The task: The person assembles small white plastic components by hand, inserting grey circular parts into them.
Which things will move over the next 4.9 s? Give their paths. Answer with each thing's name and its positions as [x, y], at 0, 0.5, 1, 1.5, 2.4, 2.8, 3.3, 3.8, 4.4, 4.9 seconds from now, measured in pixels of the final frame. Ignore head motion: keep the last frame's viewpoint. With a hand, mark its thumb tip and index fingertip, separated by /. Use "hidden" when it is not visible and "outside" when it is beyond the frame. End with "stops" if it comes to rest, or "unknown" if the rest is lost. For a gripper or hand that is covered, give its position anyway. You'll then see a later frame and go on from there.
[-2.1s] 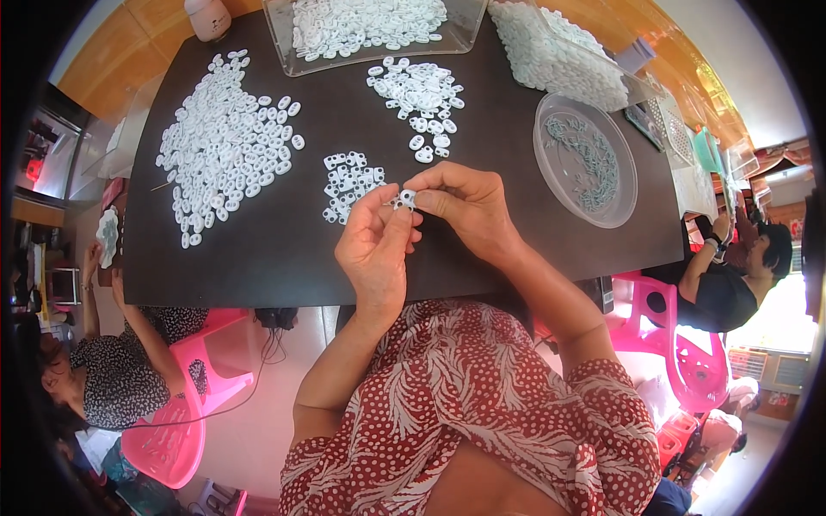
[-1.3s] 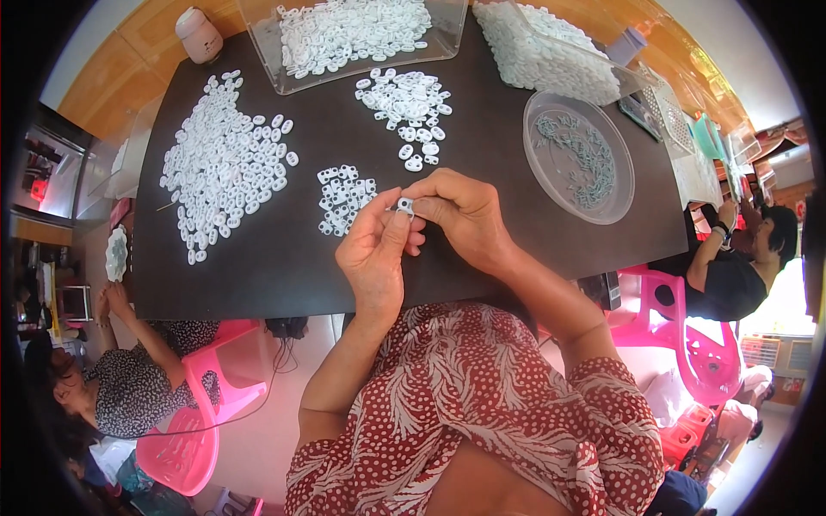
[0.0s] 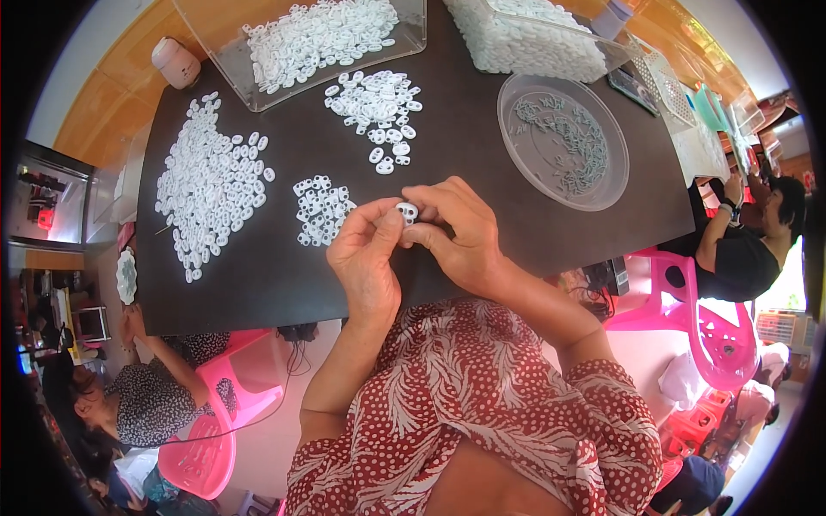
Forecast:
white oval plastic shell: [408, 210] [403, 219] [394, 227] [385, 236] [464, 103] hidden hidden hidden hidden hidden
white plastic insert: [405, 221] [403, 229] [394, 235] [385, 242] [462, 107] hidden hidden hidden hidden hidden
white plastic insert: [403, 160] [403, 160] [403, 160] [403, 160] [403, 160] [403, 160] [404, 162] [405, 164] [403, 210] [402, 219]
left hand: [394, 212]/[395, 201] [387, 227]/[388, 203] [376, 233]/[381, 215] [369, 241]/[373, 226] [365, 213]/[365, 195] [380, 170]/[384, 155] [405, 169]/[407, 164] [400, 164]/[401, 152] [405, 210]/[404, 205] [405, 221]/[402, 218]
right hand: [415, 229]/[412, 201] [408, 236]/[408, 206] [401, 240]/[400, 216] [387, 245]/[389, 221] [471, 112]/[474, 91] outside [509, 92]/[505, 82] [455, 174]/[451, 164] [440, 196]/[443, 196] [535, 135]/[529, 128]

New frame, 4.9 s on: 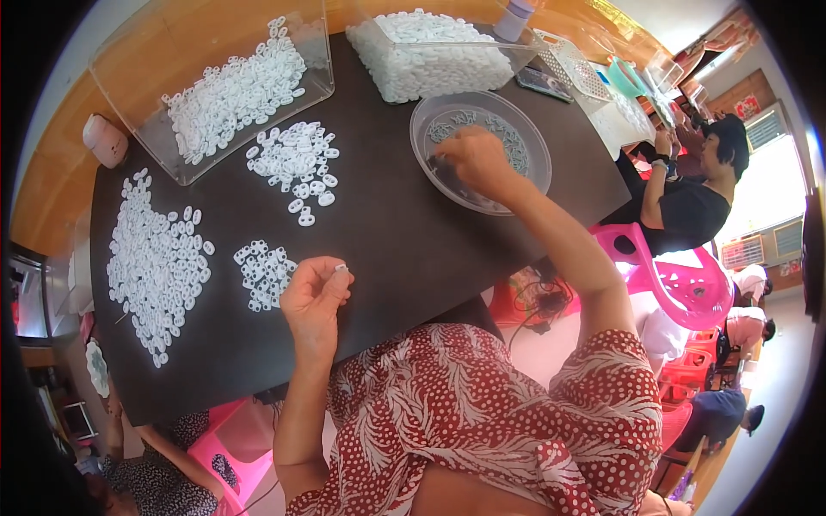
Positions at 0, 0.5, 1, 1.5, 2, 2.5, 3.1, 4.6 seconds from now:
white plastic insert: [341, 267] [340, 269] [341, 269] [346, 264] [323, 273] [325, 281] [320, 288] [309, 285]
small grey metal spring: hidden hidden hidden [358, 262] [337, 272] [340, 278] [332, 284] [319, 281]
left hand: [343, 268]/[341, 266] [343, 271]/[338, 267] [343, 273]/[340, 269] [348, 265]/[346, 262] [329, 274]/[328, 268] [328, 282]/[331, 276] [324, 288]/[326, 284] [315, 287]/[314, 278]
right hand: [453, 154]/[445, 148] [453, 151]/[445, 146] [460, 158]/[457, 156] [372, 257]/[375, 255] [348, 271]/[349, 268] [351, 274]/[352, 275] [341, 282]/[342, 284] [327, 281]/[333, 281]

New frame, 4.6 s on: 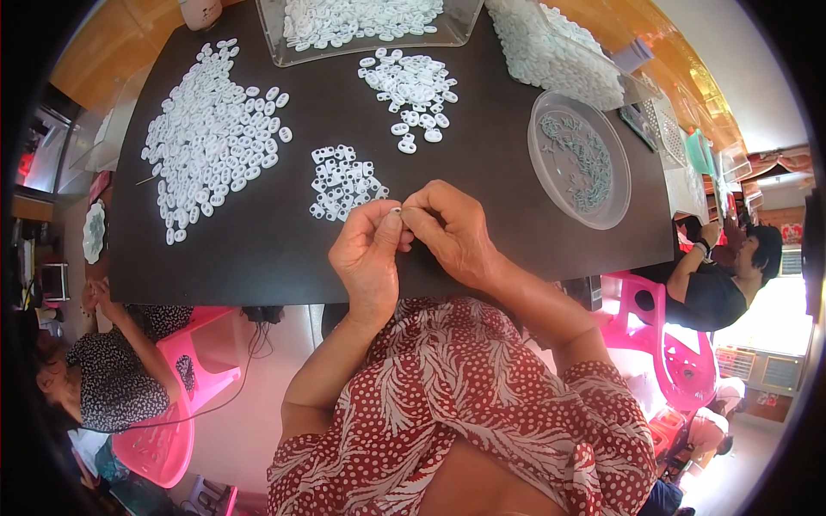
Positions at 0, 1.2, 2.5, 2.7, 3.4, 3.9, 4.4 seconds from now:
white oval plastic shell: [407, 147] hidden [410, 198] [408, 198] [403, 201] stops
white oval plastic shell: [400, 129] [371, 136] [341, 138] stops
right hand: [411, 215]/[416, 217] [423, 143]/[420, 136] [422, 194]/[409, 185] [419, 194]/[406, 186] [417, 199]/[402, 188] [415, 199]/[407, 187] [412, 203]/[403, 193]

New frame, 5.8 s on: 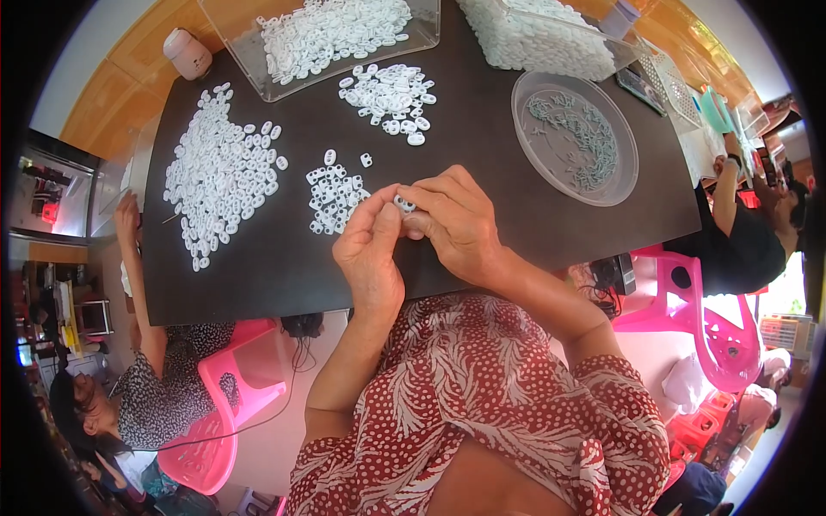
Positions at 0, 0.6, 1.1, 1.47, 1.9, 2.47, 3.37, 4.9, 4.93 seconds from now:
white plastic insert: [401, 210] [412, 219] [416, 220] [413, 222] [410, 221] [412, 233] stops
white oval plastic shell: [404, 203] [414, 209] [416, 209] [414, 211] [410, 213] [413, 223] [409, 225] stops
left hand: [393, 205]/[397, 189] [404, 212]/[407, 197] [412, 221]/[409, 192] [410, 223]/[407, 195] [397, 217]/[399, 198] [395, 236]/[397, 209] [394, 237]/[398, 216] [388, 240]/[395, 222] [387, 239]/[394, 222]
right hand: [415, 215]/[409, 190] [428, 216]/[422, 201] [431, 211]/[422, 202] [428, 211]/[422, 206] [415, 229]/[419, 203] [415, 238]/[422, 207] [414, 239]/[419, 213] stops

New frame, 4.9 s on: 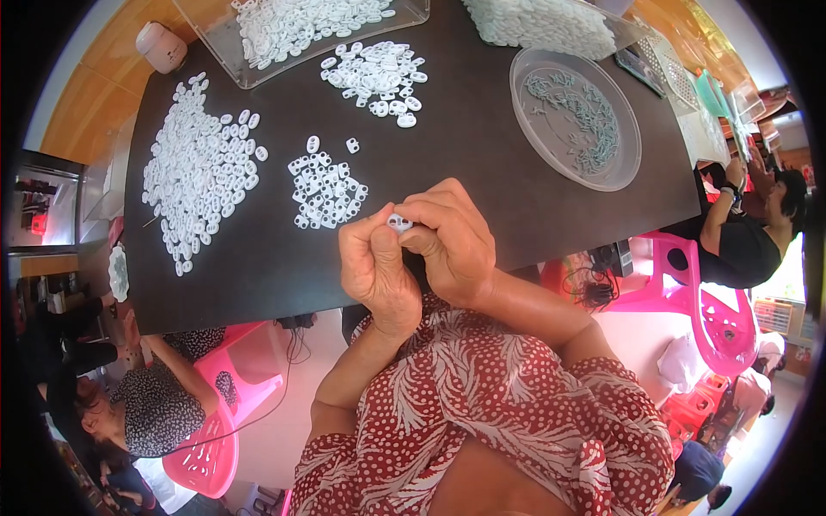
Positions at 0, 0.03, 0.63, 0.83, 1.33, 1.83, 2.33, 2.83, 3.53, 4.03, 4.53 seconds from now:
white plastic insert: [400, 227] [400, 227] [410, 203] [495, 68] hidden hidden hidden hidden hidden hidden hidden
white oval plastic shell: [400, 222] [398, 221] [411, 199] [496, 65] hidden hidden hidden hidden hidden hidden hidden
white plastic insert: [352, 146] [352, 146] [352, 146] [352, 146] [374, 156] [395, 166] [363, 193] [373, 191] [388, 219] [397, 223] [396, 222]
left hand: [380, 233]/[386, 213] [378, 232]/[386, 212] [369, 210]/[367, 189] [323, 156]/[326, 136] [349, 145]/[354, 146] [387, 165]/[385, 156] [345, 192]/[349, 186] [374, 192]/[372, 174] [386, 214]/[385, 211] [395, 220]/[394, 213] [397, 217]/[393, 212]
right hand: [401, 230]/[408, 206] [402, 228]/[407, 206] [418, 203]/[421, 190] [502, 76]/[504, 59] outside [409, 161]/[411, 155] [372, 155]/[377, 159] [394, 83]/[393, 83] [552, 89]/[552, 84] [546, 115]/[549, 115] [546, 116]/[546, 120]

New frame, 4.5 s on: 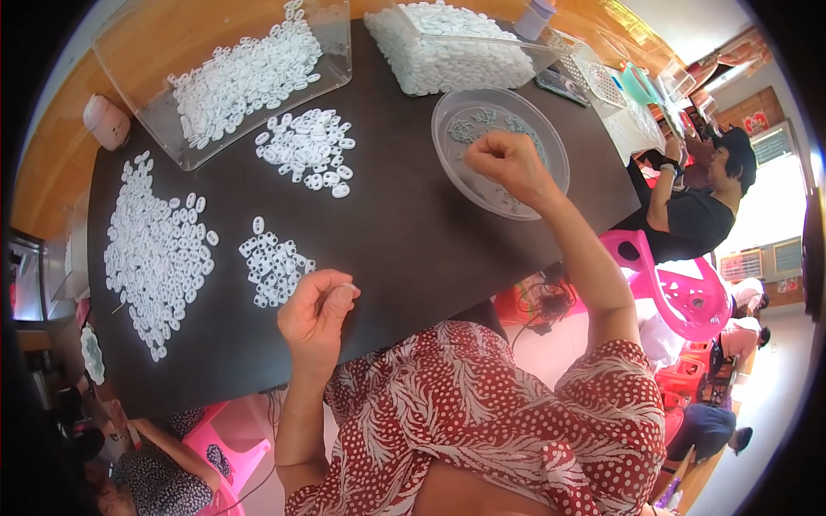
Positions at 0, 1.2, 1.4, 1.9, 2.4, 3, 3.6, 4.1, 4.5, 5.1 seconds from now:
white plastic insert: [348, 286] [342, 271] [339, 273] [343, 278] [342, 280] [295, 287] [288, 290] [302, 281] [314, 277] [337, 277]
white oval plastic shell: [258, 224] [258, 224] [258, 224] [258, 224] [258, 224] [263, 221] [278, 237] [294, 254] [312, 272] [348, 257]
left hand: [348, 285]/[345, 280] [339, 274]/[337, 259] [340, 279]/[334, 261] [345, 283]/[338, 270] [341, 282]/[336, 271] [295, 292]/[288, 275] [286, 294]/[281, 279] [299, 284]/[299, 273] [306, 281]/[308, 273] [334, 281]/[331, 271]
right hand: [474, 159]/[475, 163] [361, 260]/[363, 262] [363, 266]/[362, 263] [358, 274]/[361, 274] [350, 274]/[356, 278] [276, 209]/[261, 209] [266, 216]/[256, 219] [281, 224]/[286, 216] [325, 258]/[325, 256] [359, 251]/[352, 243]

